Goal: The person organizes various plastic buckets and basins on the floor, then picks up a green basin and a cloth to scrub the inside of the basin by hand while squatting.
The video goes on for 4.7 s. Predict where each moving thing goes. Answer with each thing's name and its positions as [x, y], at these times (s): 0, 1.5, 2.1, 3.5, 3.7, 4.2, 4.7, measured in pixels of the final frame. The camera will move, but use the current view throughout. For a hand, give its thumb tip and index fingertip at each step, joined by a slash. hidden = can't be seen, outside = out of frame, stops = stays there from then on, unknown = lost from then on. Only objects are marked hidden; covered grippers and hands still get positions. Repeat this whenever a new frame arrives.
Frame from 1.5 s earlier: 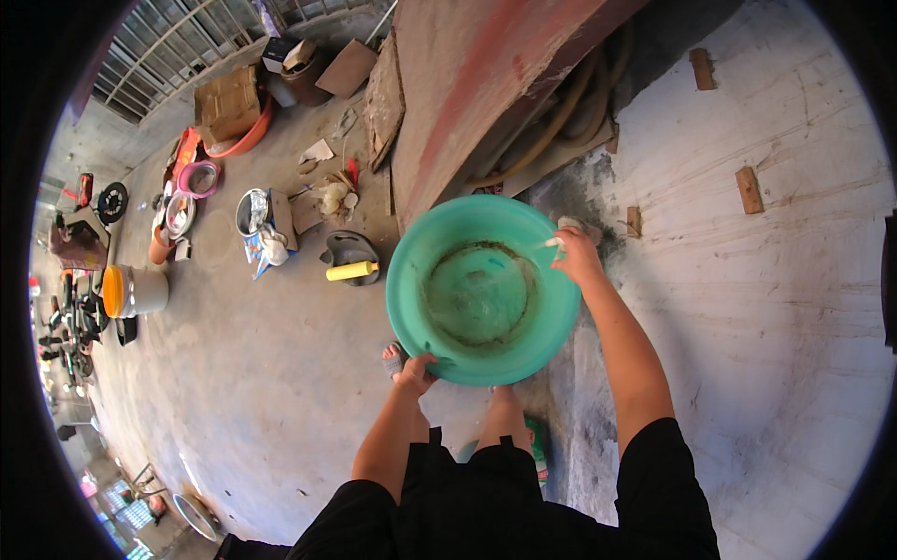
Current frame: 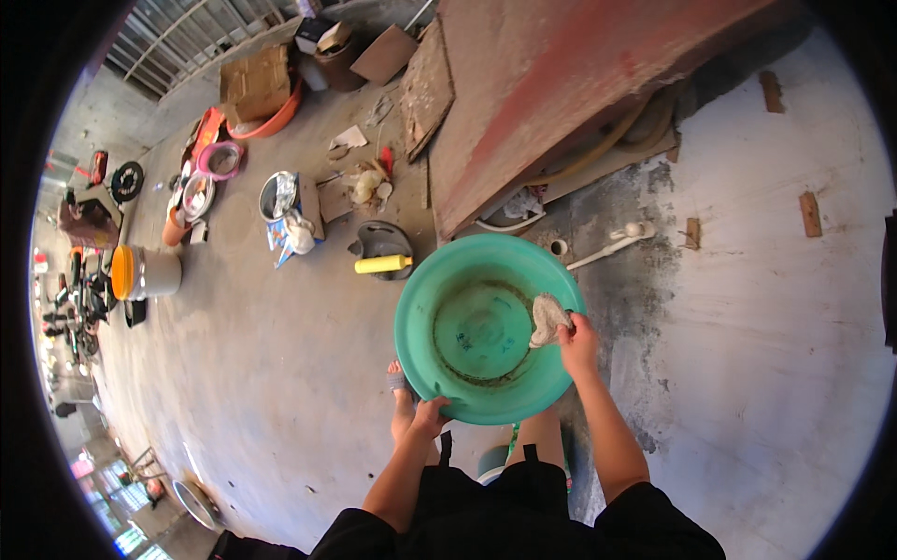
green plastic basin: [491, 329] [482, 343] [475, 342] [459, 332] [453, 332] [467, 330] [478, 314]
grey cleaning rag: [548, 321] [445, 363] [422, 343] [464, 377] [442, 379] [488, 345] [488, 345]
left hand: [447, 403]/[438, 385] [446, 409]/[446, 403] [444, 412]/[445, 408] [436, 399]/[430, 390] [428, 398]/[421, 388] [441, 378]/[439, 373] [461, 362]/[460, 360]
right hand: [560, 325]/[569, 314] [446, 382]/[435, 376] [414, 337]/[415, 325] [457, 384]/[452, 380] [437, 385]/[433, 379] [508, 350]/[518, 339] [517, 354]/[518, 352]

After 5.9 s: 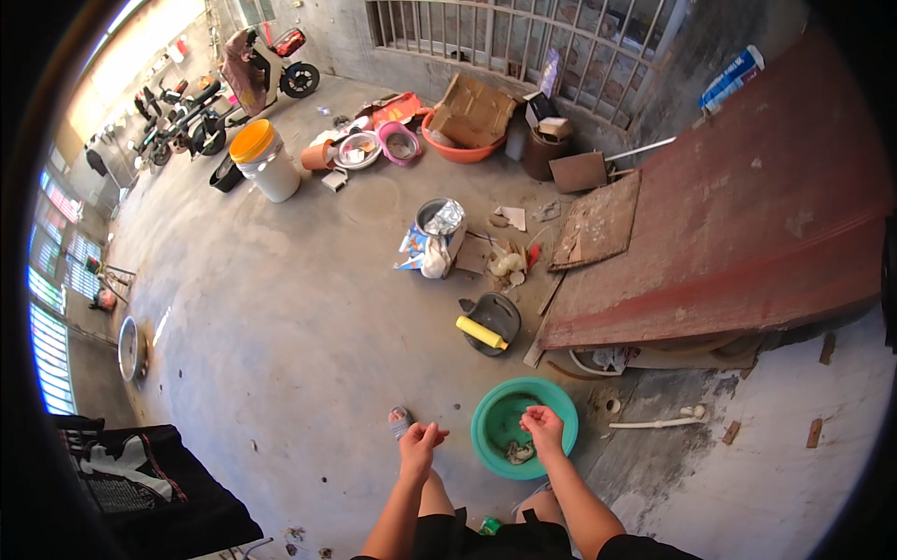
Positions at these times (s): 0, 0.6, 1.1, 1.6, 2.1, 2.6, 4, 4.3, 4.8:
left hand: [433, 424]/[434, 432] [329, 340]/[328, 343] [291, 259]/[292, 263] [218, 226]/[221, 230] [173, 184]/[176, 190] [152, 198]/[153, 200] [117, 185]/[117, 186] [125, 160]/[126, 161] [136, 146]/[137, 147]
right hand: [524, 417]/[527, 410] [479, 345]/[484, 340] [383, 232]/[387, 229] [293, 172]/[295, 173] [239, 141]/[240, 142] [206, 132]/[207, 132] [156, 133]/[157, 136] [158, 129]/[159, 132] [170, 118]/[169, 120]

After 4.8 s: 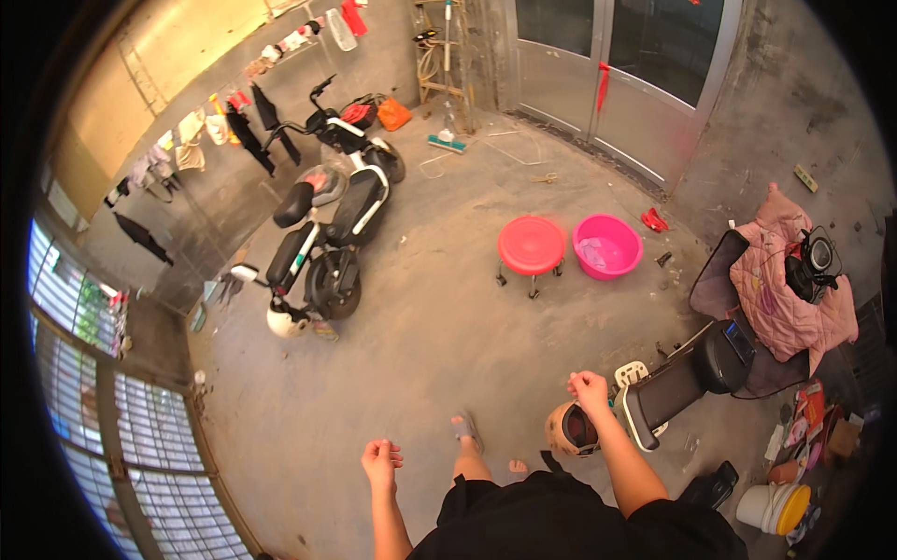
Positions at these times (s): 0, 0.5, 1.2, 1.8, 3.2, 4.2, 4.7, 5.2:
red rolling stool: [531, 245] [531, 245] [531, 245] [526, 258] [497, 188] [492, 236] [503, 331] [516, 479]
pink plastic basin with purple towel: [607, 246] [607, 246] [607, 246] [607, 246] [598, 189] [636, 252] [593, 420] outside
left hand: [386, 439]/[390, 443] [400, 299]/[402, 303] [495, 265]/[497, 277] [489, 278]/[502, 289] [469, 166]/[477, 184] [471, 171]/[484, 194] [493, 274]/[493, 301] [528, 464]/[515, 476]
right hand: [572, 374]/[570, 382] [589, 322]/[587, 322] [587, 294]/[587, 297] [589, 285]/[585, 294] [606, 266]/[610, 267] [599, 366]/[604, 366] [512, 518]/[516, 519] outside

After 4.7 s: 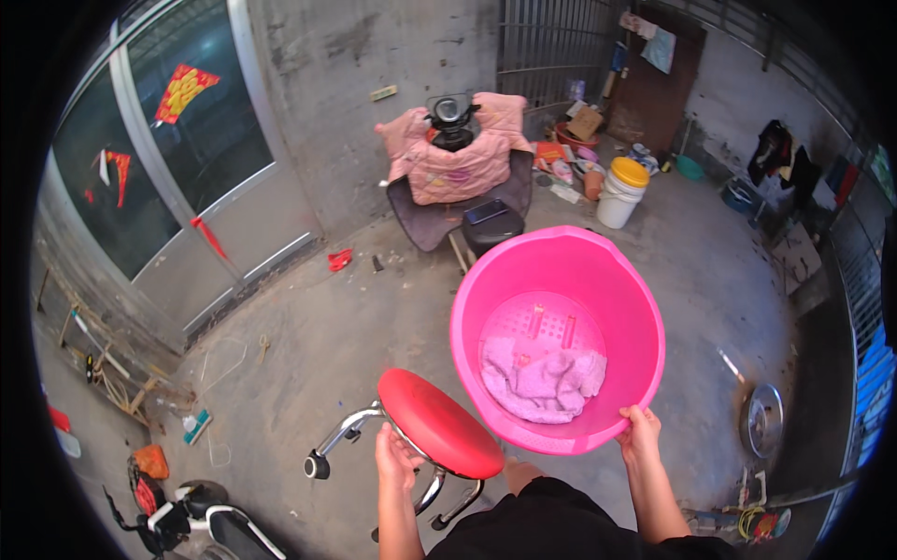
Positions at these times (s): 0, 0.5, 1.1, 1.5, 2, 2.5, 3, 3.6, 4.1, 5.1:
red rolling stool: [436, 426] [579, 417] [689, 350] [696, 300] [703, 240] [697, 208] [697, 177] [700, 158] [686, 158] [694, 197]
pink plastic basin with purple towel: [556, 340] [697, 382] [764, 355] [766, 312] [762, 268] [756, 221] [745, 193] [732, 171] [722, 159] [724, 169]
left hand: [383, 423]/[409, 430] [573, 404]/[580, 416] [708, 325]/[698, 324] [709, 281]/[700, 280] [706, 207]/[704, 216] [693, 177]/[695, 186] [694, 156]/[695, 164] [695, 139]/[695, 143] [691, 149]/[684, 150] [695, 187]/[692, 191]
right hand: [625, 409]/[626, 405] [704, 449]/[705, 447] [757, 412]/[758, 413] [772, 362]/[772, 362] [771, 304]/[770, 305] [770, 248]/[769, 249] [760, 213]/[759, 217] [746, 185]/[745, 188] [736, 171]/[735, 173] [734, 180]/[734, 183]

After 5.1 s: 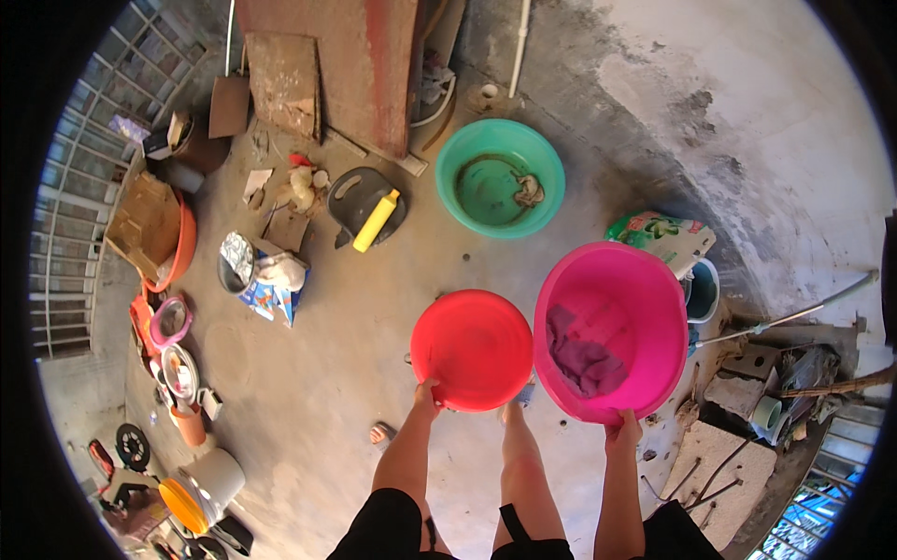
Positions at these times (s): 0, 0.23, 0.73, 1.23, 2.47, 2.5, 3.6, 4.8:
green plastic basin: [499, 178] [499, 178] [499, 178] [499, 178] [499, 178] [499, 178] [499, 178] [489, 219]
red rolling stool: [472, 350] [478, 372] stops
pink plastic basin with purple towel: [610, 333] [569, 323] [406, 265] [331, 315] [348, 297] stops
left hand: [436, 379]/[434, 376] [427, 404]/[431, 403] [414, 441]/[419, 436] [397, 440]/[403, 433] [424, 274]/[423, 270] [434, 267]/[432, 264] [480, 233]/[469, 230] [496, 268]/[505, 249]
right hand: [624, 406]/[625, 402] [594, 403]/[596, 393] [440, 299]/[452, 295] [379, 353]/[382, 341] [586, 278]/[582, 269] [589, 270]/[585, 261] [545, 259]/[550, 255] [528, 294]/[533, 282]

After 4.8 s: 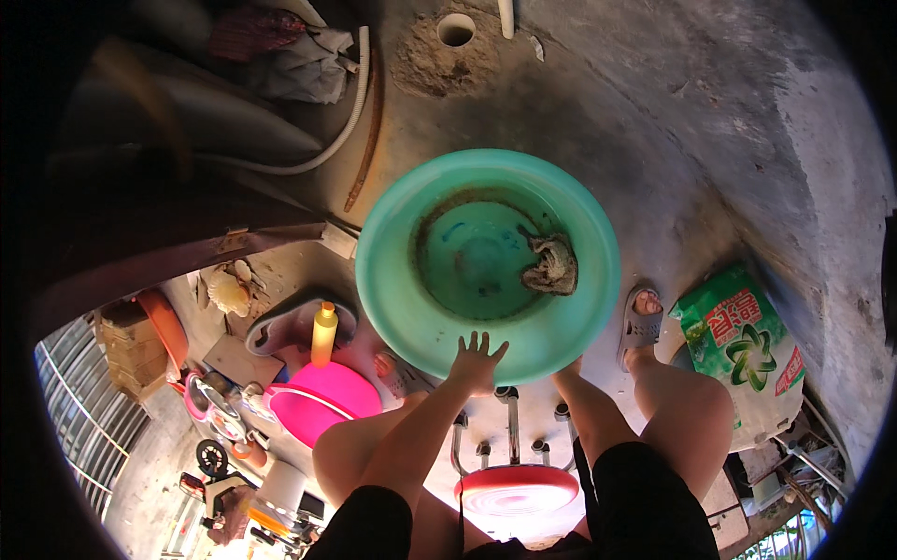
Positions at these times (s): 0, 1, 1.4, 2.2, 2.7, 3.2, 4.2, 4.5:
green plastic basin: [488, 266] [484, 210] [478, 183] [449, 195] [469, 238] [484, 241] [485, 250] [487, 249]
grey cleaning rag: [551, 263] [551, 263] [551, 263] [530, 186] [522, 209] [481, 248] [453, 258] [447, 226]
left hand: [489, 383]/[507, 342] [466, 325]/[427, 314] [467, 334]/[467, 309] [476, 350]/[453, 334] [474, 347]/[462, 342] [470, 352]/[456, 354] stops
right hand: [547, 349]/[557, 329] [563, 287]/[572, 276] [593, 280]/[604, 270] [503, 273]/[499, 224] [508, 258]/[500, 223] [466, 304]/[449, 299] [455, 315]/[435, 309] [424, 261]/[410, 241]

